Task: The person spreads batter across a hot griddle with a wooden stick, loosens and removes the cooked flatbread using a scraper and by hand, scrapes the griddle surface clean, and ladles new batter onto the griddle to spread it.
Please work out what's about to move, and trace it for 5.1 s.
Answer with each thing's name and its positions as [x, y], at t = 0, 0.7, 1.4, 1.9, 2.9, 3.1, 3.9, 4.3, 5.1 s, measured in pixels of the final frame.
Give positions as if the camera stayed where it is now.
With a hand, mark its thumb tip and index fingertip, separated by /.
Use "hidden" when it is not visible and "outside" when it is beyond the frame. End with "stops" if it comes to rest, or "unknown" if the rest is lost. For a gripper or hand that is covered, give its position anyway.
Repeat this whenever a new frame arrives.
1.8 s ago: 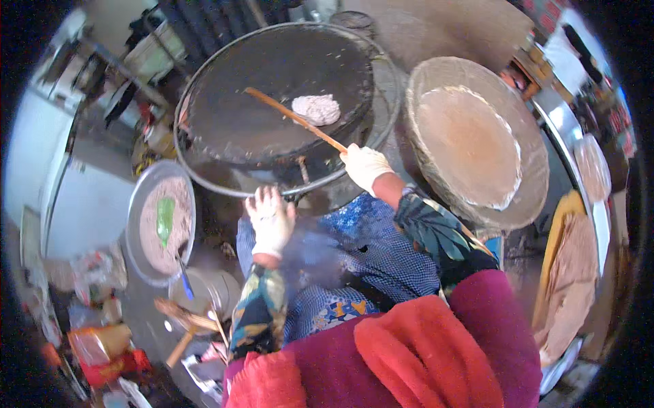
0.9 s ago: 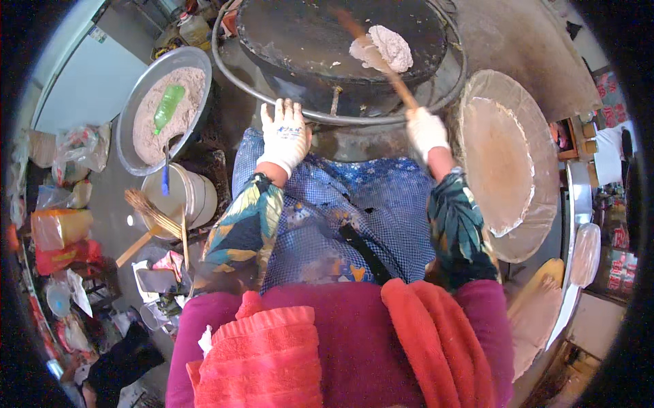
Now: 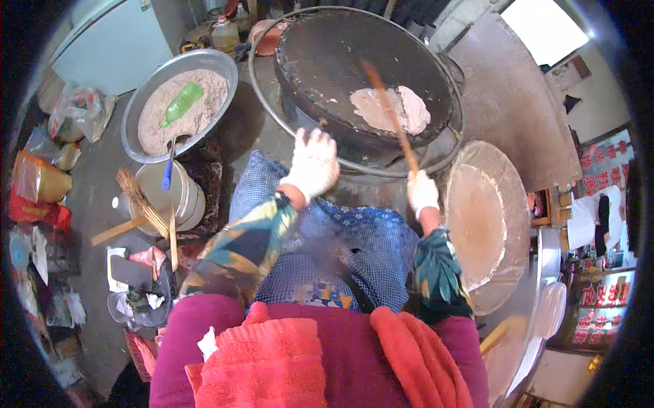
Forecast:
long wooden spreading stick: [392, 116] [413, 112] [389, 104] [414, 110] [389, 113] [420, 112] [405, 116] [415, 107] [371, 117]
round rotating griddle with ring rail: [363, 73] [373, 73] [366, 79] [367, 79] [373, 73] [376, 72] [371, 72] [371, 72] [378, 74]
lump of pinkish dough: [412, 109] [420, 111] [410, 108] [421, 105] [416, 108] [427, 109] [420, 111] [425, 112] [409, 111]
left hand: [333, 164]/[330, 144] [308, 158]/[306, 135] [319, 167]/[317, 143] [295, 150]/[292, 127] [305, 160]/[302, 135] [294, 152]/[293, 129] [324, 173]/[323, 147] [301, 158]/[296, 133] [306, 168]/[306, 143]
right hand: [412, 171]/[418, 180] [420, 164]/[426, 171] [411, 160]/[416, 167] [421, 156]/[425, 164] [408, 165]/[415, 172] [425, 159]/[429, 167] [418, 168]/[423, 175] [425, 155]/[428, 164] [399, 167]/[403, 173]

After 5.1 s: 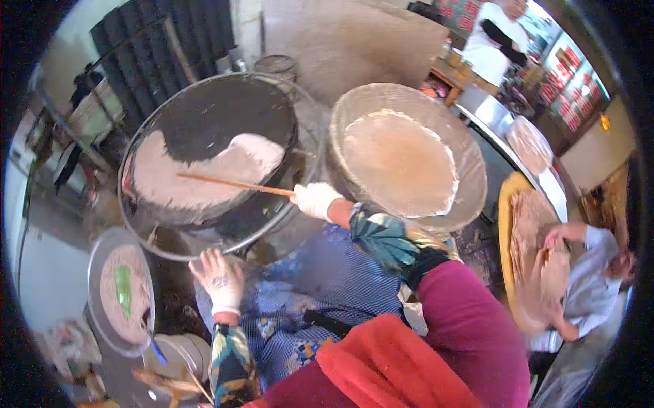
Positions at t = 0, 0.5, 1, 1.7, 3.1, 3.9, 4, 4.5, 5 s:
long wooden spreading stick: [239, 185] [256, 144] [245, 175] [263, 145] [258, 163] [266, 134] [255, 140] [266, 137] [261, 146]
round rotating griddle with ring rail: [213, 149] [221, 146] [217, 149] [208, 152] [211, 153] [205, 152] [202, 158] stops
lump of pinkish dough: [260, 150] [267, 143] [262, 148] [267, 138] [269, 134] [274, 130] [266, 137] [274, 132] [269, 140]
left hand: [234, 266]/[216, 251] [212, 267]/[195, 254] [245, 259]/[227, 241] [223, 262]/[204, 247] [220, 263]/[202, 249] [233, 258]/[215, 243] [227, 260]/[208, 246] [205, 261]/[188, 251] [249, 255]/[228, 241]
right hand: [295, 198]/[304, 196] [298, 171]/[305, 174] [300, 191]/[310, 189] [308, 170]/[319, 172] [310, 184]/[322, 183] [308, 160]/[319, 161] [301, 166]/[312, 164] [307, 164]/[318, 163] [308, 171]/[320, 170]

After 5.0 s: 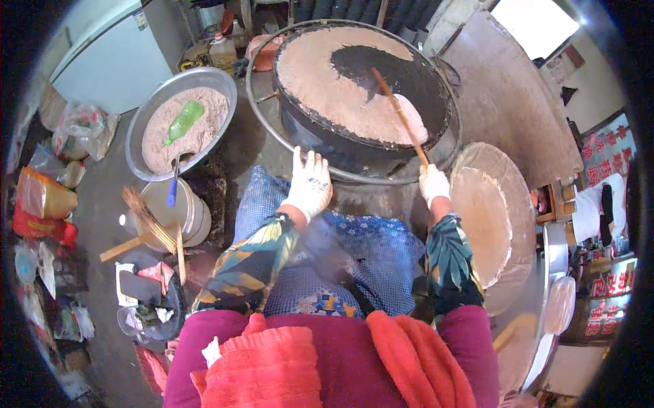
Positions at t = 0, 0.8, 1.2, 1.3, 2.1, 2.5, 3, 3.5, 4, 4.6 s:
long wooden spreading stick: [403, 117] [412, 116] [393, 112] [398, 121] [406, 116] [378, 115] [387, 118] [397, 114] [409, 116] [411, 115]
round rotating griddle with ring rail: [361, 87] [371, 90] [368, 86] [378, 87] [375, 89] [363, 82] [380, 91] [376, 89] [366, 83] [359, 81]
lump of pinkish dough: [412, 118] [420, 120] [407, 118] [407, 121] [411, 119] [400, 112] [405, 122] [404, 118] [417, 119] [418, 118]
left hand: [328, 184]/[322, 159] [287, 163]/[286, 139] [296, 160]/[295, 140] [346, 189]/[347, 168] [315, 182]/[315, 159] [294, 170]/[294, 145] [328, 194]/[325, 168] [312, 185]/[309, 159] [306, 174]/[304, 151] [290, 160]/[283, 135]
right hand: [420, 167]/[427, 174] [421, 160]/[424, 166] [411, 165]/[415, 170] [410, 170]/[414, 174] [414, 163]/[418, 168] [404, 165]/[407, 171] [397, 165]/[399, 171] [405, 164]/[406, 169] [421, 163]/[426, 170] [423, 162]/[429, 170]

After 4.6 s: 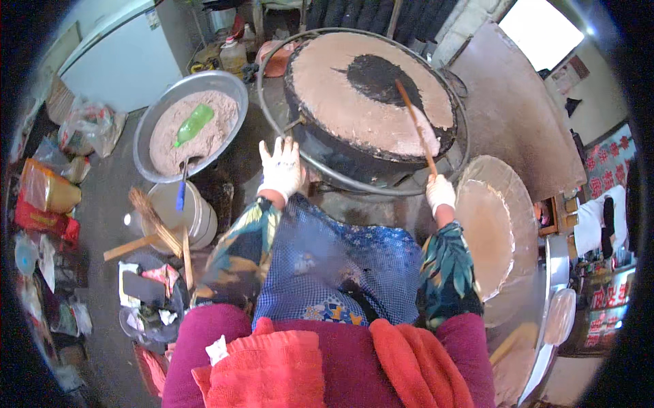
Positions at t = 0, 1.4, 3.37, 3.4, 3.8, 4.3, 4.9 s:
long wooden spreading stick: [419, 129] [414, 129] [378, 130] [374, 143] [386, 131] [391, 136] [380, 132]
round rotating griddle with ring rail: [370, 94] [383, 96] [375, 97] [381, 97] [383, 96] [385, 103] [378, 95]
lump of pinkish dough: [426, 132] [422, 131] [375, 107] [379, 108] [380, 104] [383, 102] [380, 95]
left hand: [300, 169]/[294, 145] [305, 162]/[301, 143] [310, 192]/[311, 169] [306, 191]/[308, 168] [296, 173]/[294, 153] [304, 186]/[307, 163] [300, 181]/[298, 158]
right hand: [430, 175]/[435, 183] [424, 174]/[426, 184] [401, 182]/[402, 187] [397, 183]/[400, 189] [404, 178]/[404, 183] [401, 180]/[402, 182] [404, 174]/[408, 181]

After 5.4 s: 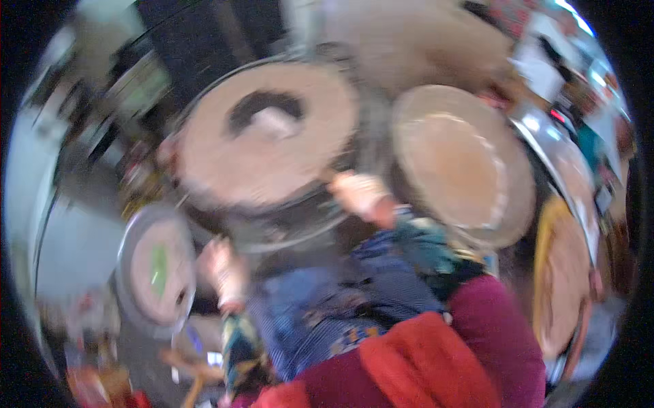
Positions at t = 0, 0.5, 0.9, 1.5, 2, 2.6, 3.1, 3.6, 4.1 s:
long wooden spreading stick: [301, 165] [319, 139] [324, 145] [324, 136] [312, 145] [320, 141] [325, 135] [323, 131] [319, 146]
round rotating griddle with ring rail: [269, 133] [283, 132] [275, 139] stops
lump of pinkish dough: [274, 122] [300, 116] [296, 118] [297, 115] [295, 120] [301, 118] stops
left hand: [235, 258]/[225, 244] [286, 259]/[270, 238] [250, 259]/[236, 239] [310, 246]/[301, 227] [270, 257]/[260, 243] [284, 250]/[272, 231] [256, 256]/[246, 242] [311, 254]/[297, 235] [252, 260]/[239, 243]
right hand: [336, 192]/[342, 196] [353, 180]/[355, 179] [356, 176]/[360, 177] [370, 166]/[378, 167] [363, 170]/[372, 170] [369, 171]/[378, 170] [373, 163]/[383, 164] [373, 158]/[382, 159] [372, 169]/[381, 169]

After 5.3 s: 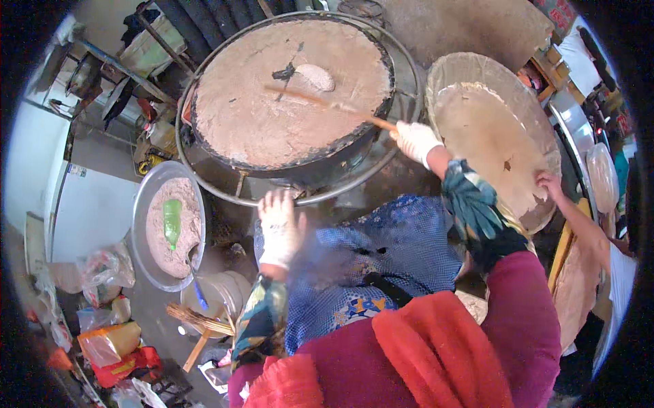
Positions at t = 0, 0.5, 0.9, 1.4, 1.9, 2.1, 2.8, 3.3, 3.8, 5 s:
long wooden spreading stick: [333, 106] [336, 96] [349, 96] [339, 105] [336, 102] [351, 99] [285, 129] [338, 137] [301, 177] [328, 90]
round rotating griddle with ring rail: [292, 95] [297, 91] [295, 91] [287, 92] [273, 93] [282, 89] [282, 89] [282, 89] [282, 89] [285, 94]
metal ladle with blue handle: [195, 277] [195, 277] [195, 277] [195, 277] [195, 277] [198, 266] [184, 284] [250, 128] [259, 141] hidden
lump of pinkish dough: [316, 76] [315, 77] [304, 80] [305, 72] [290, 69] [307, 59] [245, 98] [288, 96] hidden hidden
left hand: [301, 217]/[287, 190] [247, 205]/[244, 202] [235, 198]/[233, 196] [359, 210]/[349, 186] [303, 246]/[286, 220] [221, 268]/[196, 261] [205, 295]/[194, 290] [281, 165]/[264, 145] [285, 146]/[280, 136] [207, 201]/[202, 184]
right hand: [392, 133]/[401, 133] [386, 132]/[392, 124] [395, 173]/[396, 150] [374, 150]/[369, 137] [352, 140]/[354, 127] [363, 138]/[366, 125] [316, 172]/[309, 163] [348, 193]/[349, 180] [319, 199]/[314, 184] [359, 139]/[357, 125]

